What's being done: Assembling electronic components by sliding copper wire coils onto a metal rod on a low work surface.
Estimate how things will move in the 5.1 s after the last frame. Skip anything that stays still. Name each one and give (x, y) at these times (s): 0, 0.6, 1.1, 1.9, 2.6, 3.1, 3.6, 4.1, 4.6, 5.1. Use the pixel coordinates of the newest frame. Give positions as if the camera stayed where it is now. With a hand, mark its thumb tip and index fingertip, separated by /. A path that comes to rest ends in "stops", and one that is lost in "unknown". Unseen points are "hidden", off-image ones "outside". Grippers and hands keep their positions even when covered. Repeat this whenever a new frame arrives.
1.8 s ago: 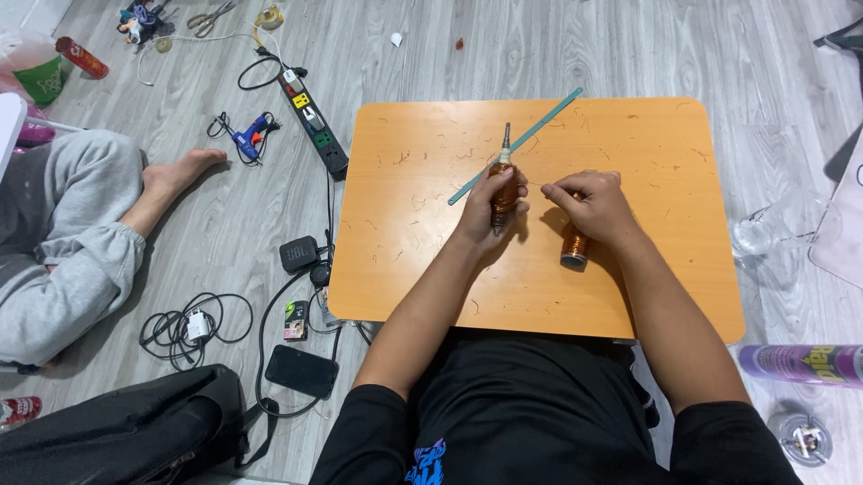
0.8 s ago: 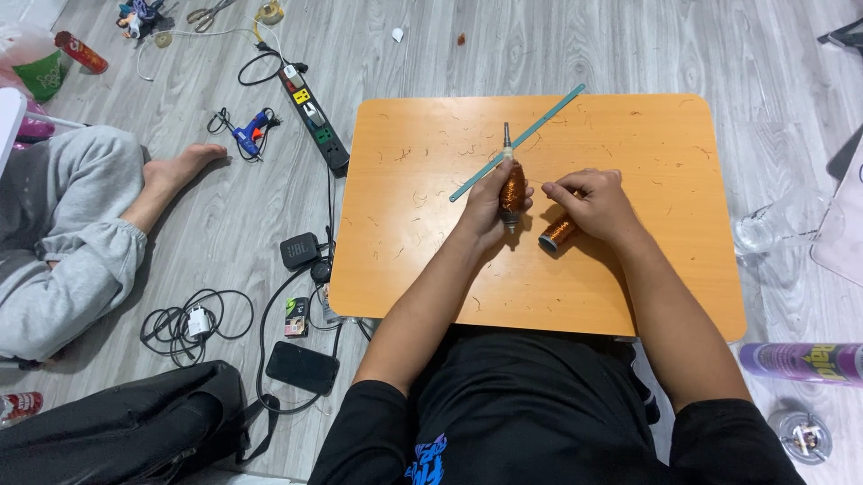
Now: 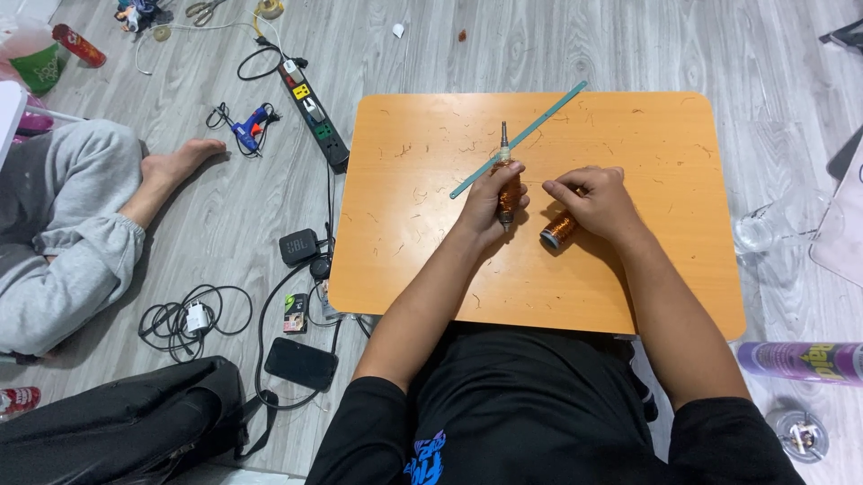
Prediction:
spool of copper wire: (562, 226) (567, 229) (565, 228) (574, 234) (574, 233) (568, 219) (570, 219) (573, 213) stops
left hand: (520, 166)/(517, 171) (483, 149)/(523, 158) (508, 158)/(503, 164) (500, 153)/(518, 163) (494, 154)/(524, 160) (516, 162)/(521, 161) (496, 148)/(523, 162) (511, 156)/(521, 162) (530, 170)/(522, 169) (509, 155)/(518, 158)

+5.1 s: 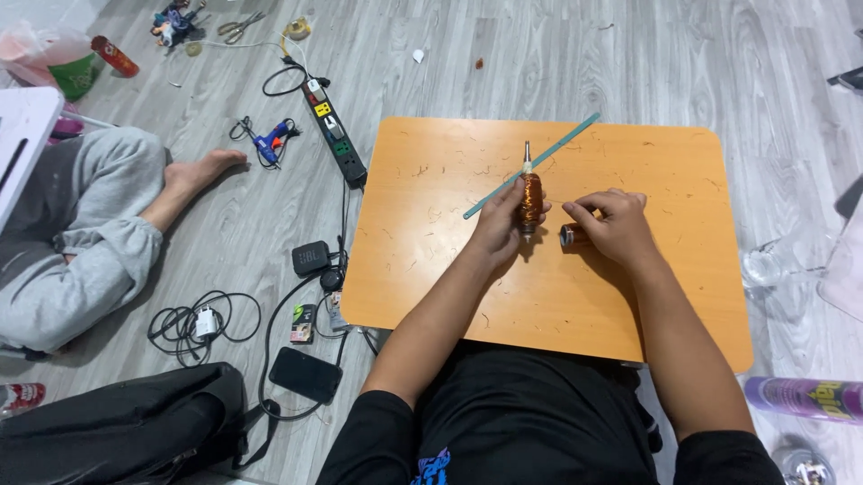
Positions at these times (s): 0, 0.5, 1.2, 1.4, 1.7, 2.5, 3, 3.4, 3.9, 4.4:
metal rod wound with copper wire: (531, 197) (524, 206) (520, 205) (523, 207) (516, 199) (532, 198) (529, 201) (532, 198) (504, 191) (516, 192)
spool of copper wire: (584, 233) (579, 229) (587, 226) (587, 230) (585, 232) (586, 232) (583, 232) (586, 223) (566, 228) (547, 253)
left hand: (524, 179)/(531, 181) (544, 198)/(544, 192) (517, 179)/(532, 190) (518, 181)/(533, 192) (525, 182)/(515, 187) (517, 184)/(539, 192) (543, 192)/(530, 191) (532, 183)/(533, 190) (504, 173)/(517, 178) (511, 176)/(514, 183)

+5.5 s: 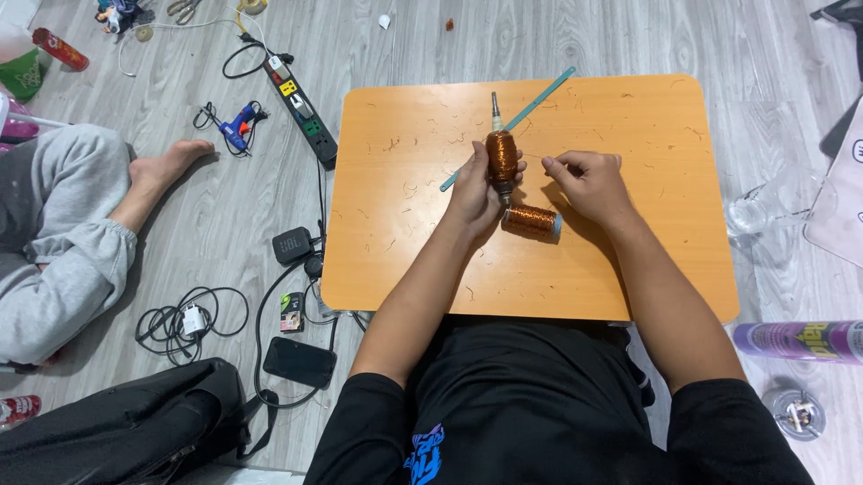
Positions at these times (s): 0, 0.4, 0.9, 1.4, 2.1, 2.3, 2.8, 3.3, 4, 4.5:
metal rod wound with copper wire: (502, 155) (495, 156) (497, 154) (577, 161) (567, 155) (518, 156) (499, 149) (496, 151) (501, 150) (505, 154)
spool of copper wire: (531, 222) (531, 222) (531, 222) (601, 235) (595, 225) (553, 222) (535, 214) stops
left hand: (479, 138)/(506, 146) (500, 150)/(500, 144) (481, 139)/(504, 141) (584, 153)/(588, 148) (549, 136)/(581, 143) (507, 134)/(529, 146) (495, 135)/(506, 145) (476, 126)/(513, 136) (496, 134)/(510, 140) (484, 133)/(514, 141)
right hand: (545, 159)/(546, 171) (542, 161)/(543, 164) (540, 165)/(547, 168) (620, 184)/(622, 192) (609, 176)/(611, 185) (561, 171)/(565, 176) (538, 160)/(541, 169) stops

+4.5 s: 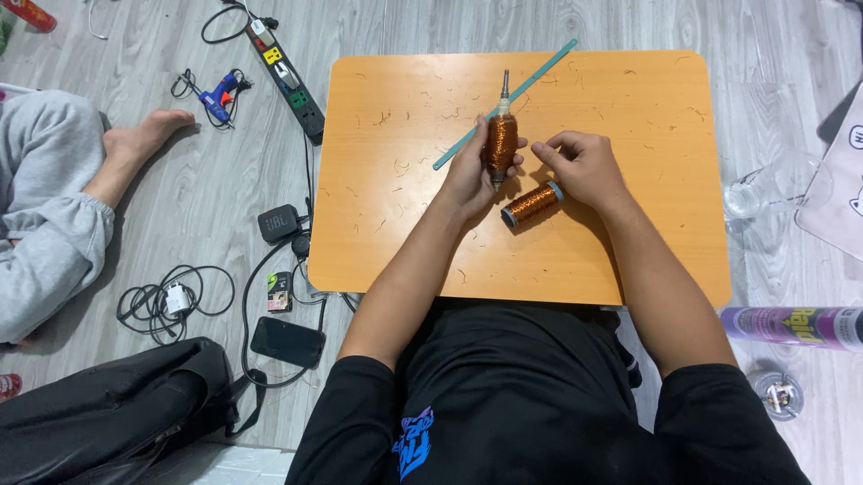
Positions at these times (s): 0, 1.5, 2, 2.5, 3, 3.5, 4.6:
metal rod wound with copper wire: (502, 139) (496, 153) (498, 153) (496, 157) (502, 159) (497, 157) (494, 153)
spool of copper wire: (531, 205) (555, 220) stops
left hand: (481, 116)/(512, 125) (500, 126)/(514, 133) (492, 122)/(515, 132) (502, 130)/(511, 136) (500, 128)/(517, 130) (480, 117)/(514, 125) (471, 118)/(507, 126)

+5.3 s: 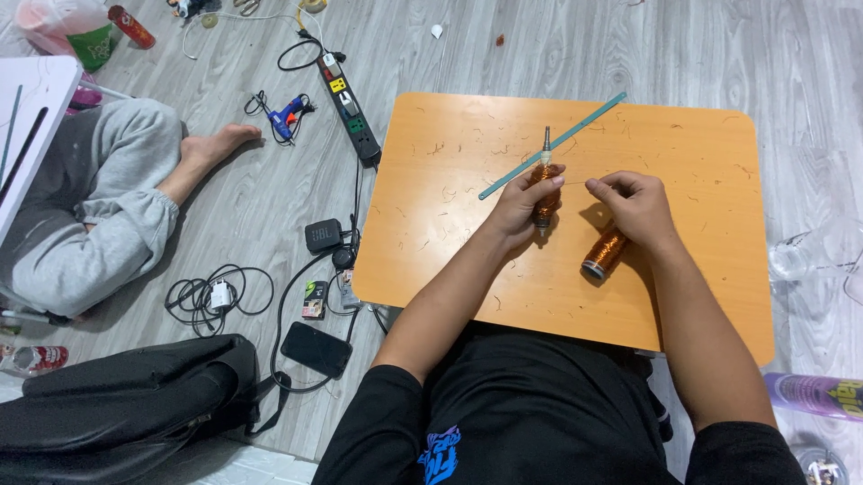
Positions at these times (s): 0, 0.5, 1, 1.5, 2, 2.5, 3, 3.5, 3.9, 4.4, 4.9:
left hand: (563, 181)/(560, 169) (544, 158)/(565, 172) (564, 182)/(556, 177) (556, 166)/(556, 170) (553, 166)/(553, 170) (554, 172)/(552, 169) stops

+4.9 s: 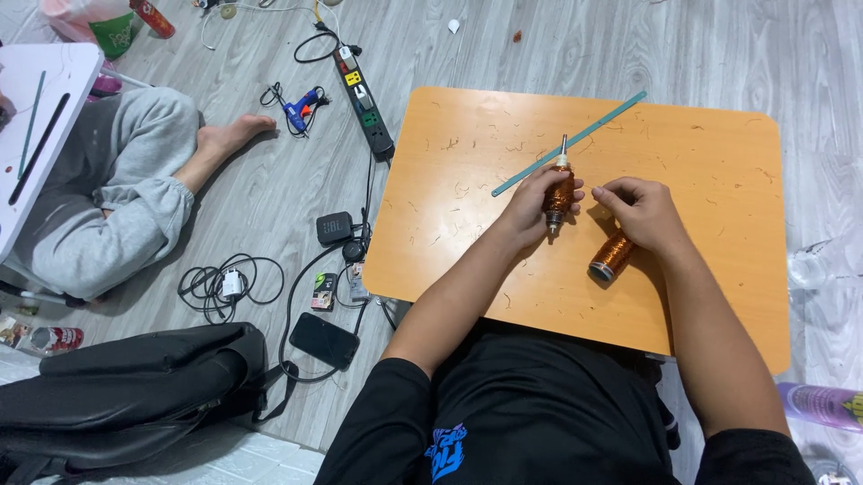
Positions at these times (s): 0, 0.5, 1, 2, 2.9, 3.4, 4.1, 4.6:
spool of copper wire: (612, 256) (595, 238) (606, 227) (610, 213) (609, 207) (599, 208) (590, 196) (595, 206)
left hand: (569, 172)/(565, 167) (570, 178)/(556, 173) (564, 159)/(554, 166) (547, 152)/(571, 168) (552, 150)/(568, 166) (545, 153)/(570, 164) (550, 151)/(577, 165) (558, 159)/(587, 177)

